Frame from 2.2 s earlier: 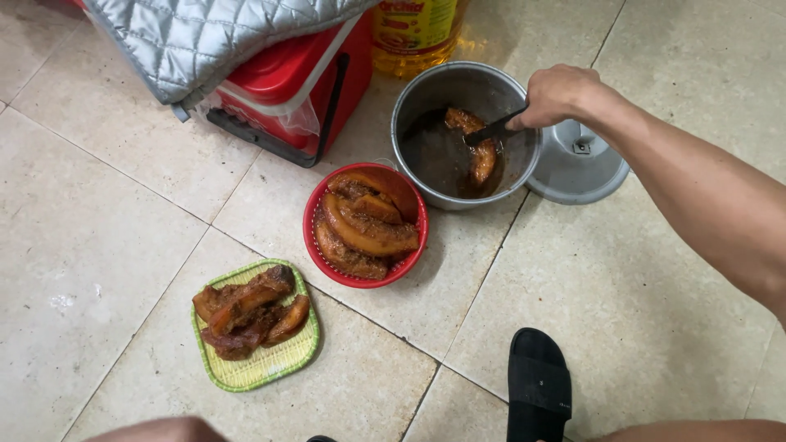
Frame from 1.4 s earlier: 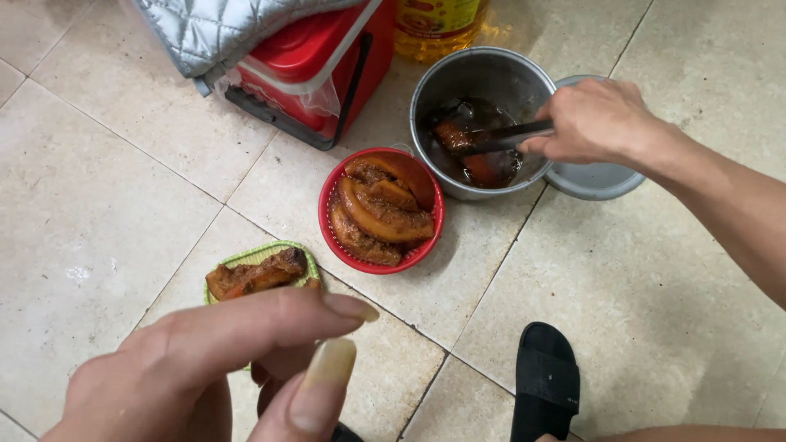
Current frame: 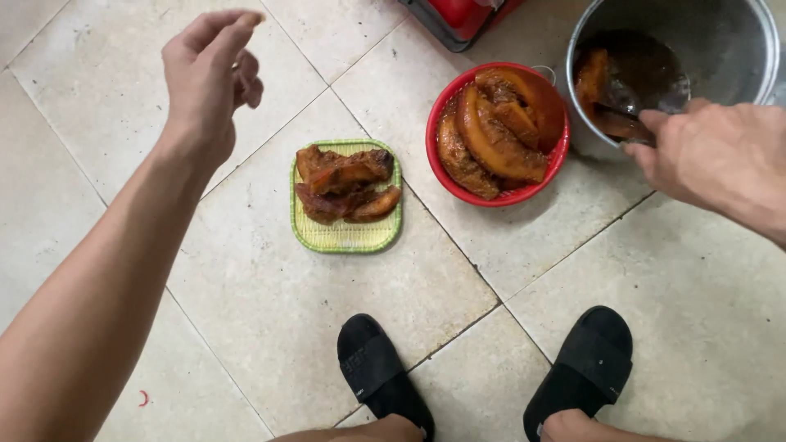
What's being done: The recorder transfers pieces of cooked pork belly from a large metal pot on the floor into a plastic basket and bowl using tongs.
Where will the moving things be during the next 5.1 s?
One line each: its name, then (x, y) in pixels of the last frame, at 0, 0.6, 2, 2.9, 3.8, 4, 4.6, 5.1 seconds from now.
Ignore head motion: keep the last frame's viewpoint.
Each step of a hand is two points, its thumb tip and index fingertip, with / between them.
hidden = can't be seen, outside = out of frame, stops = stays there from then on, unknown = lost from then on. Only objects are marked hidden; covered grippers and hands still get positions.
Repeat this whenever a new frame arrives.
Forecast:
metal tongs: (624, 124) (625, 113) (721, 79) (741, 85) outside outside (751, 106) (769, 95)
green square woven basket of pork: (346, 196) (346, 196) (350, 198) (348, 205) (441, 156) (486, 124) (507, 113) (505, 104)
large curved piece of pork belly: (593, 83) (590, 84) (655, 67) (658, 68) (679, 61) (687, 64) (658, 79) (674, 63)
left hand: (248, 23)/(259, 20) (254, 84)/(262, 88) (301, 228)/(304, 222) (316, 249)/(307, 215) (357, 217)/(355, 142) (391, 176)/(394, 104) (429, 167)/(432, 107) (426, 161)/(431, 95)
right hand: (637, 148)/(656, 113) (636, 139)/(655, 107) (750, 89)/(759, 90) (772, 107)/(770, 98) outside outside outside outside

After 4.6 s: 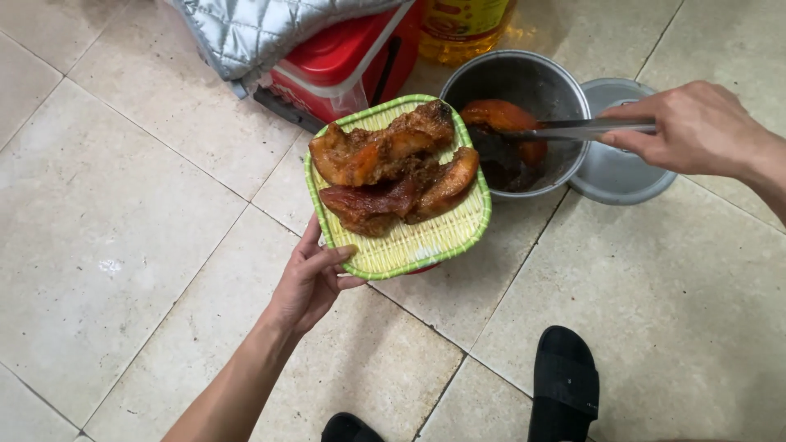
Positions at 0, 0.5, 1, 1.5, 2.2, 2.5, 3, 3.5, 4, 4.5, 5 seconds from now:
metal tongs: (580, 129) (587, 119) (592, 116) (606, 110) (545, 101) (501, 150) (518, 138) (535, 135) (590, 77) (569, 124) (603, 121)
green square woven basket of pork: (397, 187) (391, 182) (386, 181) (389, 180) (415, 186) (412, 169) (406, 163) (394, 170) (333, 172) (256, 171) (3, 131)
large curved piece of pork belly: (510, 124) (515, 111) (545, 111) (543, 108) (400, 124) (385, 135) (380, 127) (371, 133) (310, 136) (223, 139) outside
left hand: (344, 250)/(335, 196) (340, 246)/(330, 188) (337, 246)/(326, 187) (337, 246)/(327, 188) (357, 246)/(347, 186) (359, 236)/(346, 176) (351, 233)/(336, 172) (339, 240)/(327, 179) (290, 251)/(272, 188) (220, 268)/(193, 206) outside
right hand: (615, 141)/(614, 119) (624, 136)/(625, 115) (619, 133)/(624, 122) (638, 125)/(644, 107) (593, 124)/(564, 84) (540, 189)/(518, 138) (571, 179)/(548, 124) (583, 167)/(560, 119) (614, 103)/(616, 62) (596, 140)/(585, 120) (623, 137)/(634, 134)

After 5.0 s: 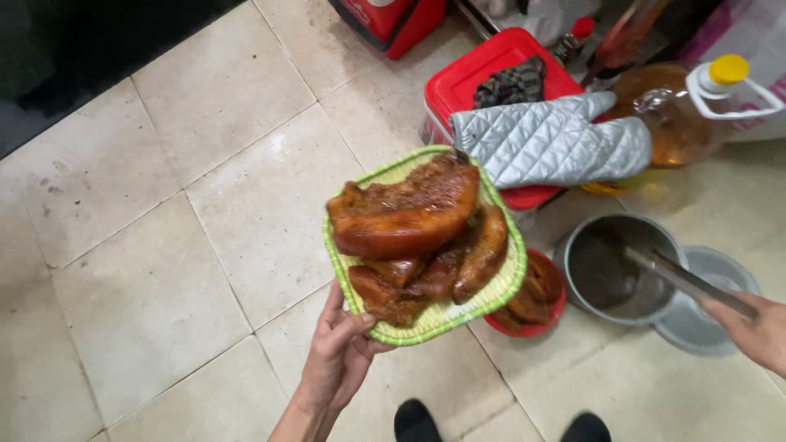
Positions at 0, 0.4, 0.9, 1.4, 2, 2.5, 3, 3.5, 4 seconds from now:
metal tongs: (690, 282) outside hidden hidden outside outside outside stops
green square woven basket of pork: (425, 244) hidden hidden hidden outside outside outside outside outside
large curved piece of pork belly: (405, 215) hidden hidden hidden outside outside outside outside outside
right hand: (701, 300)/(712, 300) outside unknown

